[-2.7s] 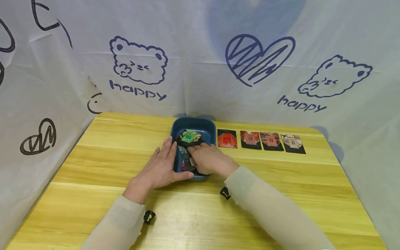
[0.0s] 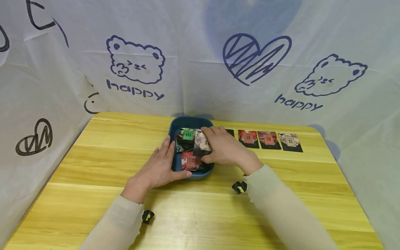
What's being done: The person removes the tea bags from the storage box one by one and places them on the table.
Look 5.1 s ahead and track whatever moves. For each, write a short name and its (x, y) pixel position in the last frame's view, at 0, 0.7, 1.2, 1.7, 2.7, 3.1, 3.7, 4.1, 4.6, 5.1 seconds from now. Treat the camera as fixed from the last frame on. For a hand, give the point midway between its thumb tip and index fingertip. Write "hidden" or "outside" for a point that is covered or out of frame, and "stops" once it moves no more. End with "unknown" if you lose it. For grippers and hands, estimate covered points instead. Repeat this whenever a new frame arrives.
beige and black tea bag: (202, 142) (230, 153) (225, 159) (225, 159) (224, 160) (229, 158) stops
right hand: (200, 142) (227, 151) (222, 157) (222, 158) (220, 158) (217, 149) (193, 148) (189, 161) stops

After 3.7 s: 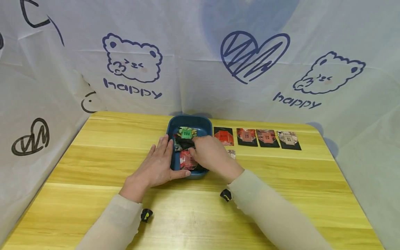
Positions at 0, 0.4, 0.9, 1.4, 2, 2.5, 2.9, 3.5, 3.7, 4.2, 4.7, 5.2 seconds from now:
red and black tea bag: (189, 160) (184, 158) (183, 160) (188, 163) (189, 161) (188, 161) (187, 161) (187, 159) (186, 158) (186, 155) (193, 148) (222, 145)
right hand: (191, 147) (187, 160) (186, 161) (186, 160) (190, 156) (189, 156) (188, 155) (187, 155) (187, 154) (187, 151) (194, 143) (221, 140)

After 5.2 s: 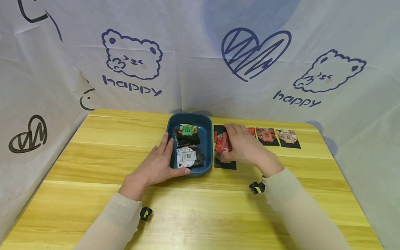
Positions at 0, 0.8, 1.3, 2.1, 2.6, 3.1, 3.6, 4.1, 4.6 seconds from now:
red and black tea bag: (223, 142) (250, 157) (250, 158) (249, 159) (253, 161) stops
right hand: (221, 139) (246, 154) (246, 156) (244, 154) (224, 141) (194, 144) (186, 153) (184, 154) (182, 153)

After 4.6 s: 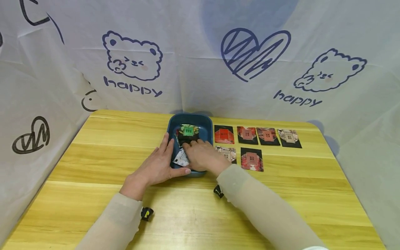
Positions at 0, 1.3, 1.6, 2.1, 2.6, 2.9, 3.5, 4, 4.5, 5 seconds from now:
white and black tea bag: (182, 158) (182, 157) (182, 160) (183, 159) (184, 153) (190, 146) (225, 144) (262, 150) (276, 157) (274, 158)
right hand: (183, 154) (182, 151) (181, 156) (183, 156) (184, 152) (190, 144) (222, 143) (256, 149) (270, 156) (268, 157)

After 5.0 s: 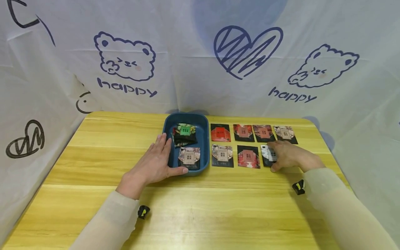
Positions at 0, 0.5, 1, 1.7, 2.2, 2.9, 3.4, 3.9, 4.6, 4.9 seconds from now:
pinkish beige and black tea bag: (189, 158) (189, 158) (189, 158) (189, 158) (189, 158) (184, 158) (184, 158) (184, 157) (184, 154) (186, 150)
right hand: (264, 154) (264, 156) (263, 156) (229, 136) (188, 143) (187, 154) (185, 154) (184, 153) (183, 152) (185, 148)

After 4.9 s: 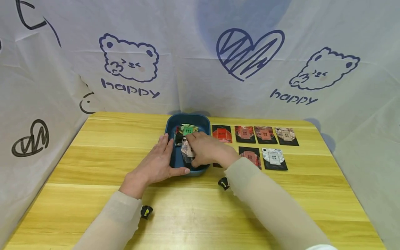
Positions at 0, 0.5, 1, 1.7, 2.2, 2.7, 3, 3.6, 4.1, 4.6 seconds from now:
pinkish beige and black tea bag: (188, 150) (205, 144) (233, 147) (287, 153) (296, 158) (294, 159) (293, 159) (293, 159) (301, 158) (301, 158)
right hand: (187, 148) (203, 143) (230, 146) (280, 151) (290, 156) (288, 157) (288, 158) (285, 152) (245, 138) (202, 133)

